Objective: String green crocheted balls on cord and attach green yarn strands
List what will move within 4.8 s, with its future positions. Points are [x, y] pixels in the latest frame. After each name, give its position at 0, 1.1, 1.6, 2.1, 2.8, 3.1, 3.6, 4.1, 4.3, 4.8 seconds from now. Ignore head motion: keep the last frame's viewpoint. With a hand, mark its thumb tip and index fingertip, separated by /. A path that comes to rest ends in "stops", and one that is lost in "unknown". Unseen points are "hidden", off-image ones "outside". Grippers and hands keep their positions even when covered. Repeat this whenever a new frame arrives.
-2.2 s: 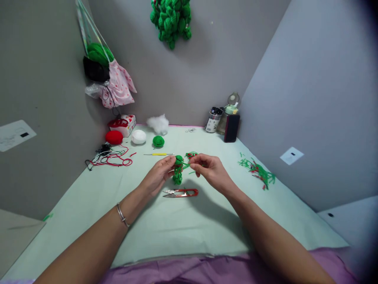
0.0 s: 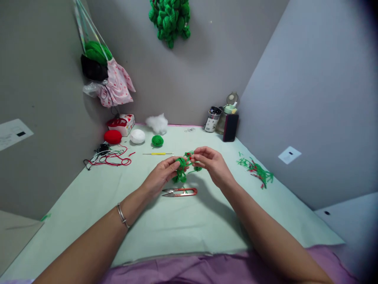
string of green crocheted balls: [181, 170] [184, 181] [186, 185] [184, 188] [183, 178] [182, 176] [180, 170] stops
yarn needle: [191, 157] [188, 164] [196, 155] [196, 150] [200, 146] [201, 147] [189, 162] [186, 165] stops
left hand: [183, 161]/[187, 161] [187, 168]/[194, 174] [190, 172]/[194, 180] [191, 174]/[193, 183] [184, 167]/[190, 167] [183, 165]/[188, 165] [182, 167]/[183, 159] [180, 166]/[181, 158] [180, 169]/[180, 159] [182, 170]/[179, 161]
right hand: [194, 155]/[195, 154] [187, 164]/[189, 168] [194, 155]/[197, 158] [197, 151]/[202, 157] [201, 150]/[201, 152] [201, 151]/[201, 153] [191, 162]/[192, 165] [188, 169]/[189, 173] stops

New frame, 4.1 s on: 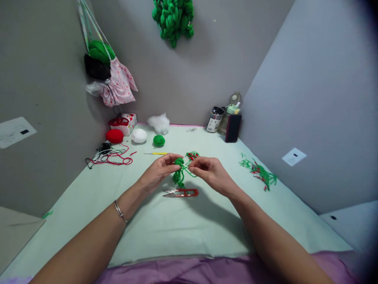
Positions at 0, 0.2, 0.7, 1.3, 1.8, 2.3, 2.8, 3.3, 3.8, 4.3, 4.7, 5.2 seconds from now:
string of green crocheted balls: [179, 171] [179, 172] [179, 171] [179, 171] [178, 174] [184, 179] [183, 180] [180, 178] [179, 181] [179, 183] [179, 181] [177, 181]
yarn needle: [187, 166] [186, 168] [186, 167] [186, 166] [187, 165] [192, 159] [188, 164] [187, 163] [185, 167] [188, 159] [189, 156] [186, 162]
left hand: [181, 167]/[183, 158] [181, 169]/[182, 159] [183, 171]/[181, 162] [185, 168]/[183, 161] [185, 166]/[185, 163] [189, 173]/[191, 172] [188, 173]/[192, 173] [187, 170]/[189, 170] [187, 170]/[189, 173] [190, 172]/[191, 174] [187, 170]/[189, 170] [188, 168]/[187, 170]
right hand: [190, 169]/[190, 173] [189, 171]/[189, 175] [187, 169]/[188, 172] [184, 167]/[188, 169] [186, 165]/[189, 169] [192, 160]/[194, 164] [190, 166]/[190, 169] [188, 163]/[189, 165] [184, 167]/[186, 169] [191, 158]/[192, 160] [191, 158]/[191, 161] [186, 162]/[187, 164]

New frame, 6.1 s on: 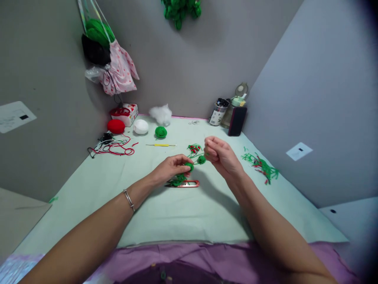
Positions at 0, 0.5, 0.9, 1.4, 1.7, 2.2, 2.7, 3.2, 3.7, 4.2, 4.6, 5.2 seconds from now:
string of green crocheted balls: [182, 174] [180, 163] [179, 161] [179, 162] [180, 163] [181, 163] [180, 163] [180, 164] [182, 167] [186, 169] [184, 166] [181, 164]
yarn needle: [205, 140] [194, 149] [189, 155] [189, 158] [189, 158] [189, 158] [189, 160] [189, 159] [188, 158] [197, 147] [203, 142] [200, 144]
left hand: [195, 169]/[192, 166] [185, 158]/[185, 151] [183, 157]/[183, 149] [185, 160]/[184, 152] [185, 161]/[184, 152] [186, 162]/[185, 154] [186, 162]/[186, 154] [187, 161]/[187, 154] [191, 166]/[188, 162] [194, 168]/[193, 166] [191, 165]/[191, 162] [187, 156]/[188, 155]
right hand: [204, 142]/[207, 147] [197, 151]/[196, 153] [195, 156]/[193, 161] [196, 159]/[193, 165] [192, 158]/[192, 162] [190, 160]/[190, 162] [191, 161]/[189, 162] [187, 161]/[191, 161] [189, 160]/[189, 162] [197, 148]/[198, 154] [207, 143]/[206, 145] [198, 150]/[198, 152]

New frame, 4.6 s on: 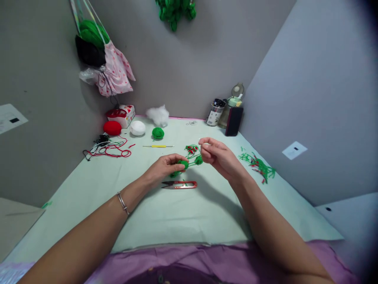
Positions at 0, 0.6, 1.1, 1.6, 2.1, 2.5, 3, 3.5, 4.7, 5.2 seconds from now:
string of green crocheted balls: [181, 167] [177, 166] [178, 166] [177, 167] [177, 168] [177, 165] [175, 161] [176, 161] [176, 162] [176, 164]
yarn needle: [199, 143] [196, 145] [194, 146] [189, 152] [187, 154] [192, 145] [184, 155] [183, 159] stops
left hand: [187, 167]/[187, 163] [183, 157]/[185, 156] [185, 164]/[186, 156] [185, 160]/[187, 161] [186, 159]/[184, 162] [185, 160]/[185, 155] [180, 156]/[180, 150] [180, 158]/[179, 151] [181, 161]/[179, 153] [184, 162]/[181, 155]
right hand: [202, 144]/[202, 145] [194, 151]/[194, 153] [193, 152]/[194, 153] [190, 154]/[190, 156] [187, 157]/[188, 159] [192, 151]/[192, 152] [190, 157]/[186, 159] [190, 160]/[186, 164] [190, 162]/[186, 164] [186, 161]/[186, 164]

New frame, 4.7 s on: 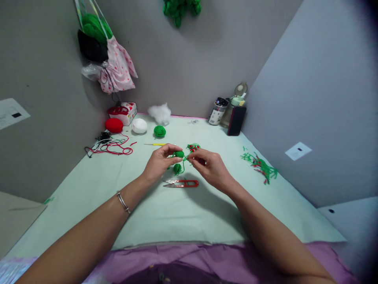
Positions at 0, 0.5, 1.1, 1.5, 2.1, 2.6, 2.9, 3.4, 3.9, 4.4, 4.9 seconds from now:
string of green crocheted balls: [178, 161] [179, 162] [179, 163] [180, 162] [178, 162] [182, 168] [184, 170] [187, 174] [178, 163] [176, 159] [175, 159]
red thread snips: [182, 183] [182, 183] [182, 183] [182, 183] [182, 183] [182, 183] [182, 183] [182, 183] [182, 183] [189, 171] [196, 157]
yarn needle: [185, 159] [187, 158] [187, 160] [188, 159] [189, 158] [190, 158] [196, 148] [213, 141] hidden hidden hidden
left hand: [184, 159]/[181, 152] [187, 161]/[183, 154] [189, 164]/[185, 156] [188, 163]/[186, 150] [187, 162]/[182, 155] [190, 168]/[187, 163] [193, 173]/[189, 165] [194, 173]/[194, 166] [184, 156]/[186, 156] [180, 154]/[182, 145] [179, 155]/[180, 142]
right hand: [192, 160]/[188, 163] [188, 160]/[188, 162] [187, 160]/[189, 164] [187, 161]/[186, 156] [190, 158]/[186, 154] [188, 161]/[189, 163] [196, 147]/[198, 151] [213, 141]/[216, 144] [195, 163]/[192, 164] [197, 169]/[194, 174] [200, 162]/[199, 161]

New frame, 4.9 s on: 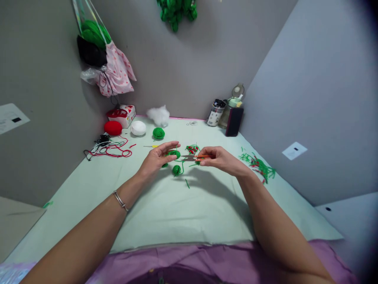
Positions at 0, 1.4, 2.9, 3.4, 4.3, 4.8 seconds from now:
string of green crocheted balls: [174, 160] [175, 161] [184, 163] [187, 160] [184, 156] [178, 161]
red thread snips: [195, 158] [198, 169] [189, 182] stops
right hand: [198, 163]/[198, 162] [198, 175]/[195, 173] [192, 156]/[184, 156] [195, 152]/[187, 151] [194, 150]/[191, 148] [185, 162]/[183, 156]

